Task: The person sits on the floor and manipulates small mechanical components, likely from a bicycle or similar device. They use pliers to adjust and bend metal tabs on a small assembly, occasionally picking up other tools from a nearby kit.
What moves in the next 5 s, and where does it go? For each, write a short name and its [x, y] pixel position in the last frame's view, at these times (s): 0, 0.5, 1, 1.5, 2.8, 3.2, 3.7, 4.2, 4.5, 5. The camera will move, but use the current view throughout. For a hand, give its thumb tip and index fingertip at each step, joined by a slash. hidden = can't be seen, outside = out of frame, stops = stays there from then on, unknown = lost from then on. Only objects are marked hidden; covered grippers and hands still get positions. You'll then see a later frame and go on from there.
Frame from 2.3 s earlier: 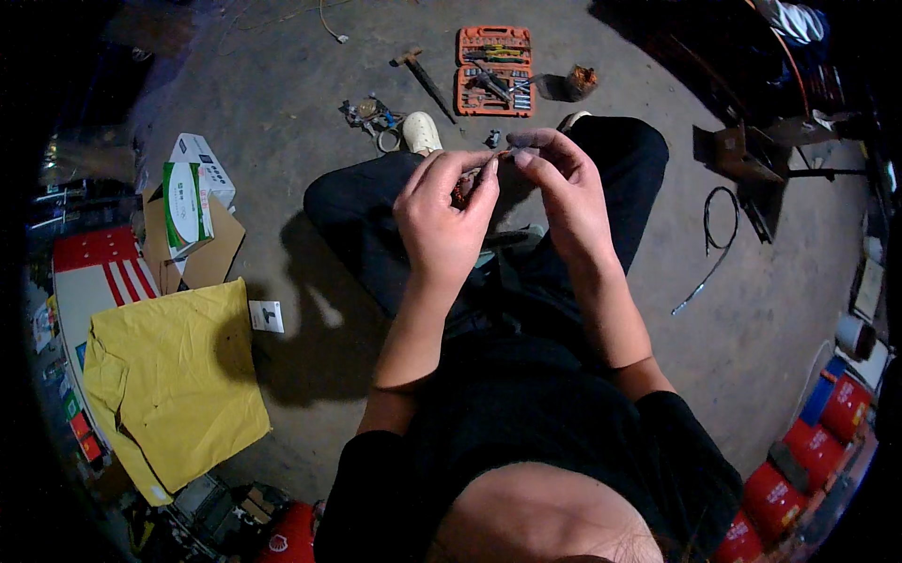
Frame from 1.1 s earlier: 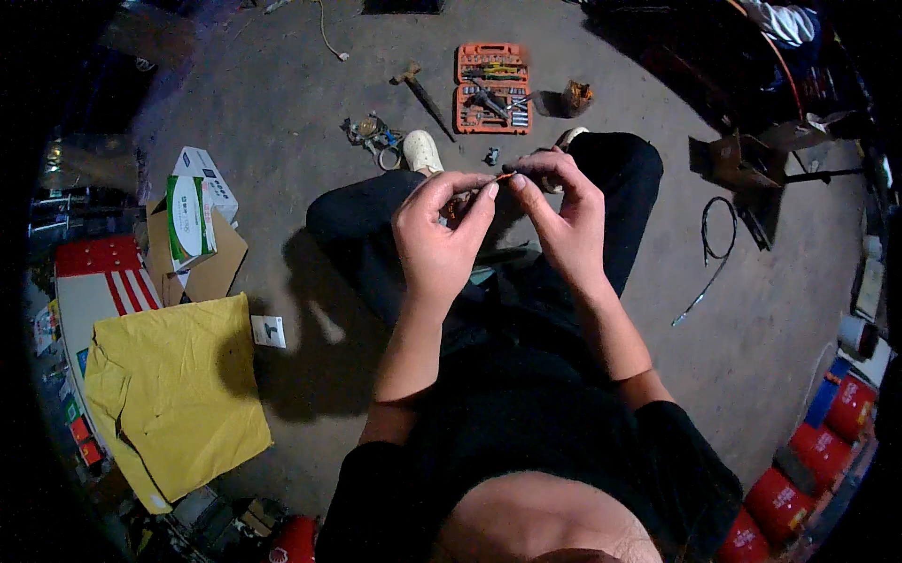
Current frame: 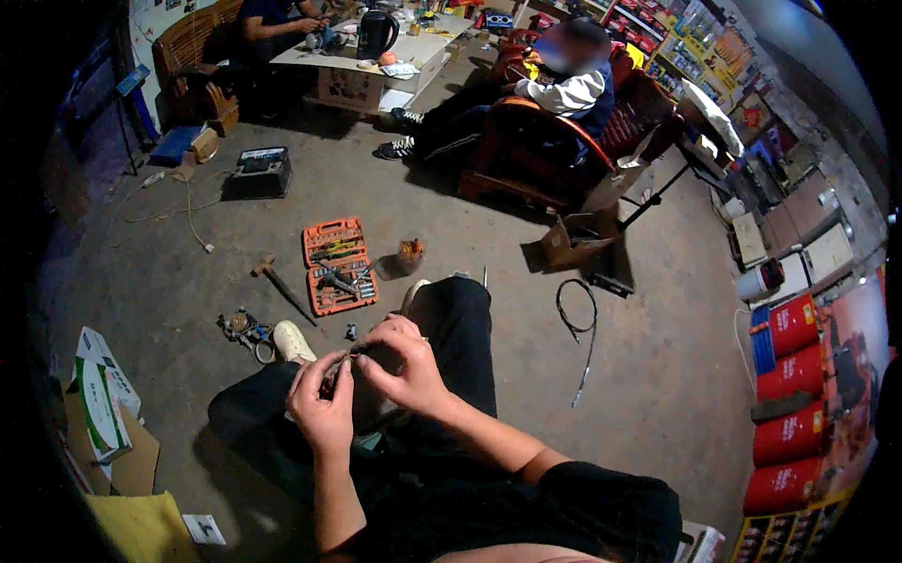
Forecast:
small coil of copper wire: [338, 369] [338, 373] [333, 377] [338, 356] [369, 256] [354, 256] [350, 248] [341, 231] [329, 230] [328, 238]
left hand: [343, 365]/[338, 354] [346, 365]/[340, 356] [351, 365]/[341, 347] [331, 359]/[331, 353] [368, 258]/[375, 255] [354, 261]/[355, 259] [351, 255]/[350, 266] [331, 234]/[342, 235] [325, 242]/[327, 237] [324, 228]/[332, 227]
right hand: [372, 358]/[371, 345] [372, 361]/[367, 347] [380, 342]/[380, 333] [365, 363]/[361, 365] [382, 266]/[382, 270] [367, 259]/[369, 252] [357, 248]/[350, 238] [349, 225]/[343, 224] [335, 230]/[331, 231] [334, 231]/[326, 238]

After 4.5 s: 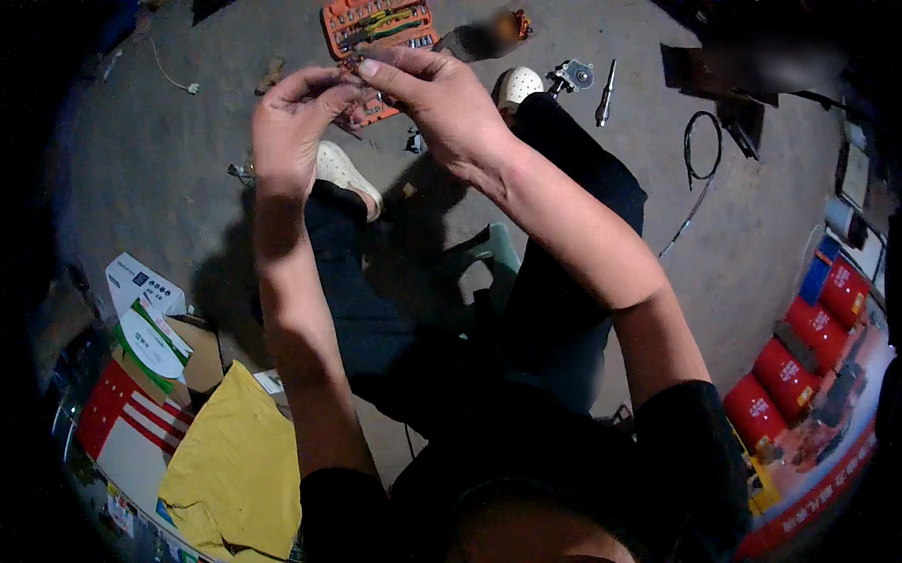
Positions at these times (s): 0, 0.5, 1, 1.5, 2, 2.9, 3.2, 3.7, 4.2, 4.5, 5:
small coil of copper wire: [351, 65] [353, 91] [364, 74] [394, 71] [398, 69] [530, 33] hidden hidden hidden hidden hidden
gray metal and plastic bracket assembly: [416, 141] [416, 141] [416, 141] [416, 141] [416, 141] [416, 141] [416, 141] [417, 136] [365, 214] [453, 408] [522, 492]
left hand: [349, 90]/[352, 74] [336, 70]/[356, 56] [342, 55]/[370, 52] [386, 71]/[403, 51] [383, 74]/[393, 40] [257, 100]/[261, 86] [224, 160]/[222, 131] [222, 149]/[222, 128] [342, 198]/[328, 166] [419, 333]/[406, 299] [469, 444]/[469, 411]
right hand: [367, 69]/[357, 67] [363, 73]/[348, 92] [371, 78]/[362, 90] [395, 68]/[389, 77] [408, 59]/[393, 69] [534, 33]/[536, 39] [509, 70]/[512, 75] [419, 148]/[439, 140] [415, 183]/[392, 182] [503, 324]/[458, 315] [562, 368]/[517, 383]

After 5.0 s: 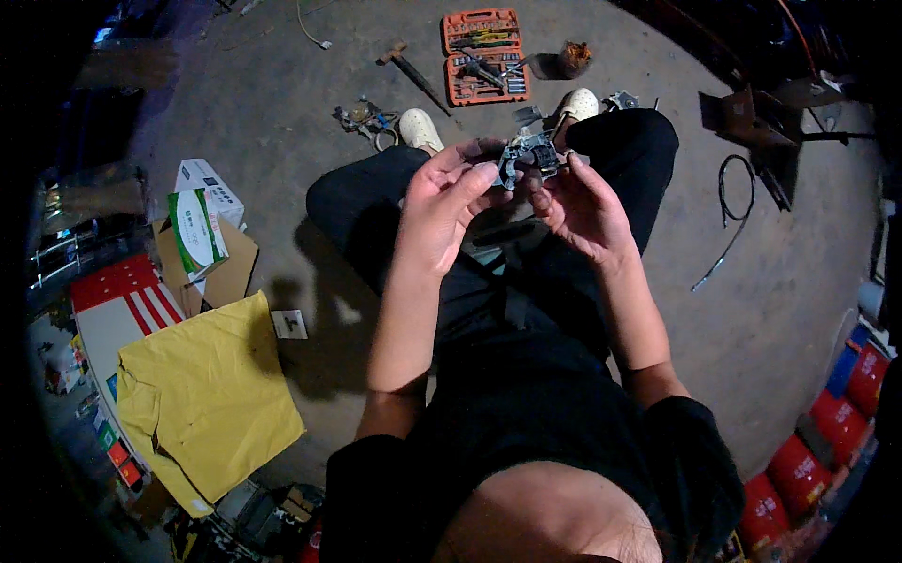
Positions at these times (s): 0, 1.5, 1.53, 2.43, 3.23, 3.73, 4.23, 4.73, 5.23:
gray metal and plastic bracket assembly: [528, 156] [550, 223] [549, 223] [553, 236] [557, 230] [520, 213] [476, 177] [493, 170] [500, 210]
left hand: [488, 169]/[496, 144] [515, 195]/[515, 179] [512, 196]/[514, 177] [515, 227]/[509, 180] [507, 229]/[503, 179] [473, 205]/[490, 189] [447, 186]/[483, 178] [445, 176]/[467, 175] [442, 202]/[464, 185]
right hand: [576, 154]/[539, 161] [579, 165]/[528, 198] [580, 165]/[527, 195] [546, 211]/[535, 193] [554, 189]/[553, 185] [541, 194]/[553, 190] [521, 187]/[520, 182] [508, 177]/[511, 170] [500, 208]/[515, 203]

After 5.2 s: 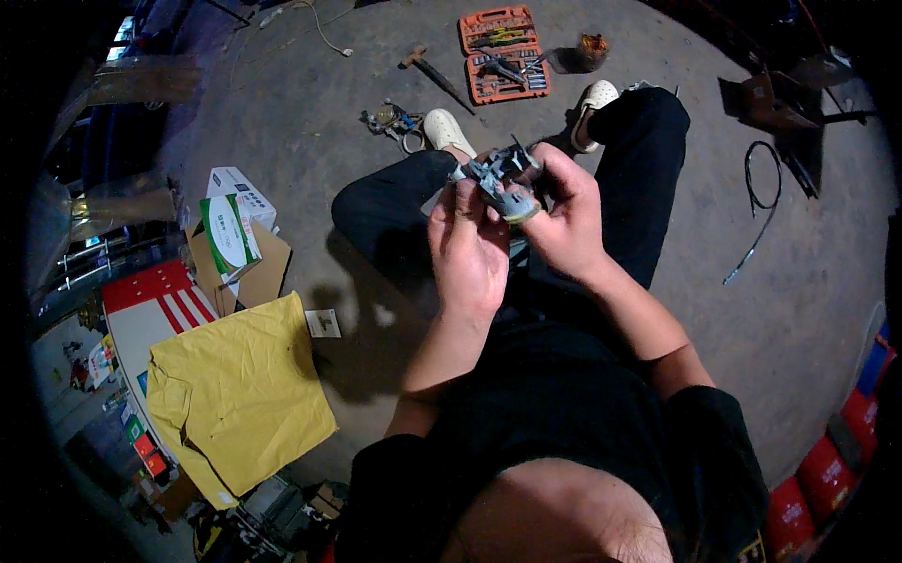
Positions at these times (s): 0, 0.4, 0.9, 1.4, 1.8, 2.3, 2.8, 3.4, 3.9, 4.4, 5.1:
gray metal and plastic bracket assembly: [499, 182] [500, 195] [438, 212] [414, 207] [415, 211] [453, 246] [454, 245] [462, 255] [461, 239] [470, 290] [500, 236]
small shiny metal contact clip: hidden hidden hidden [495, 204] [494, 193] [498, 206] [503, 197] [506, 209] [505, 202] [497, 258] [513, 226]
left hand: [453, 185]/[474, 169] [478, 189]/[498, 151] [423, 172]/[459, 163] [386, 167]/[434, 150] [390, 176]/[402, 145] [486, 221]/[467, 198] [487, 218]/[471, 192] [488, 214]/[477, 197] [489, 216]/[483, 192] [487, 271]/[483, 258] [505, 229]/[501, 217]
right hand: [510, 189]/[526, 185] [527, 201]/[532, 185] [497, 244]/[506, 250] [486, 216]/[470, 210] [495, 200]/[466, 186] [499, 217]/[486, 173] [506, 207]/[502, 189] [504, 225]/[511, 208] [503, 215]/[514, 212] [499, 260]/[502, 266] [523, 234]/[526, 222]

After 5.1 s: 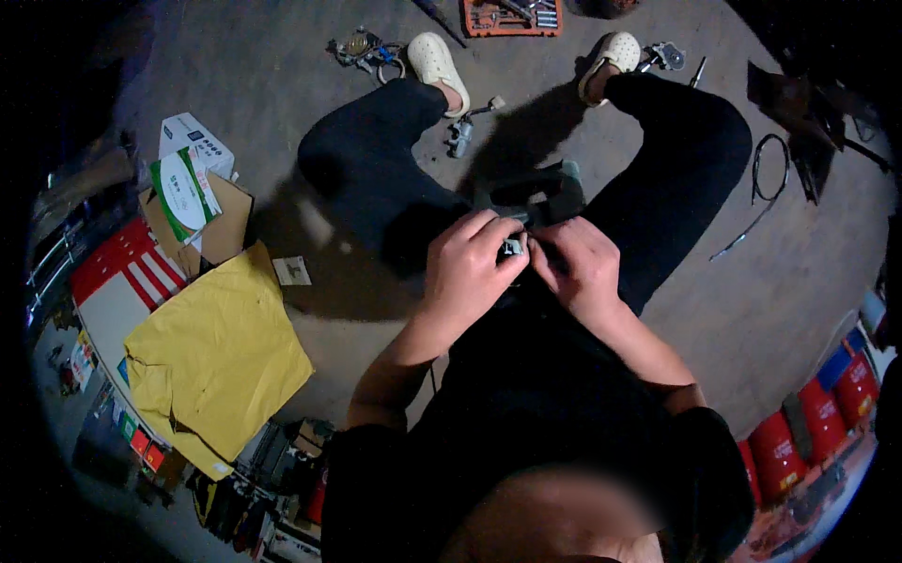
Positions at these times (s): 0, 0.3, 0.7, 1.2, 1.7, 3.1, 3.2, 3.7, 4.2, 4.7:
gray metal and plastic bracket assembly: [510, 246] [509, 187] [508, 82] [486, 6] outside outside outside outside outside outside
small shiny metal contact clip: [527, 236] [529, 173] [539, 74] outside outside outside outside outside stops
left hand: [517, 238]/[513, 223] [522, 180]/[518, 165] [521, 80]/[522, 66] [516, 0]/outside outside outside outside outside outside outside
right hand: [538, 246]/[544, 235] [544, 197]/[542, 175] [551, 82]/[550, 70] outside outside outside outside outside outside outside

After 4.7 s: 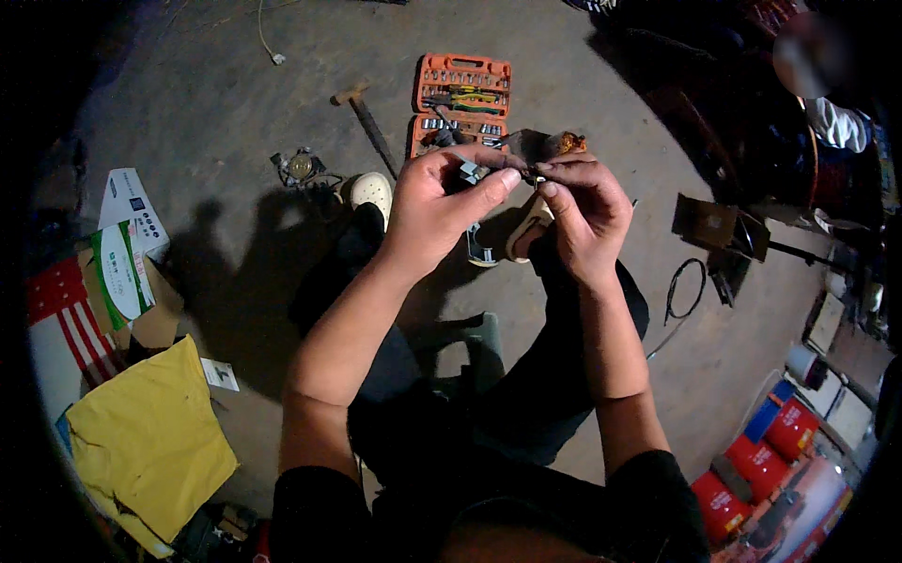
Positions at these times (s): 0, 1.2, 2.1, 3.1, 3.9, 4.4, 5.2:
gray metal and plastic bracket assembly: [476, 197] [489, 197] [471, 204] [340, 154] [320, 126] [335, 129] [357, 140]
small shiny metal contact clip: [533, 175] [526, 176] [521, 166] [362, 108] [326, 103] [343, 92] [364, 99]
left hand: [508, 181]/[512, 169] [506, 187]/[509, 170] [507, 174]/[511, 162] [358, 117]/[360, 114] [330, 138]/[322, 109] [343, 100]/[347, 100] [358, 108]/[360, 103]
right hand: [538, 188]/[544, 175] [538, 177]/[531, 189] [525, 182]/[542, 171] [472, 201]/[482, 197] [474, 121]/[479, 108] [476, 120]/[473, 105] [458, 126]/[472, 121]

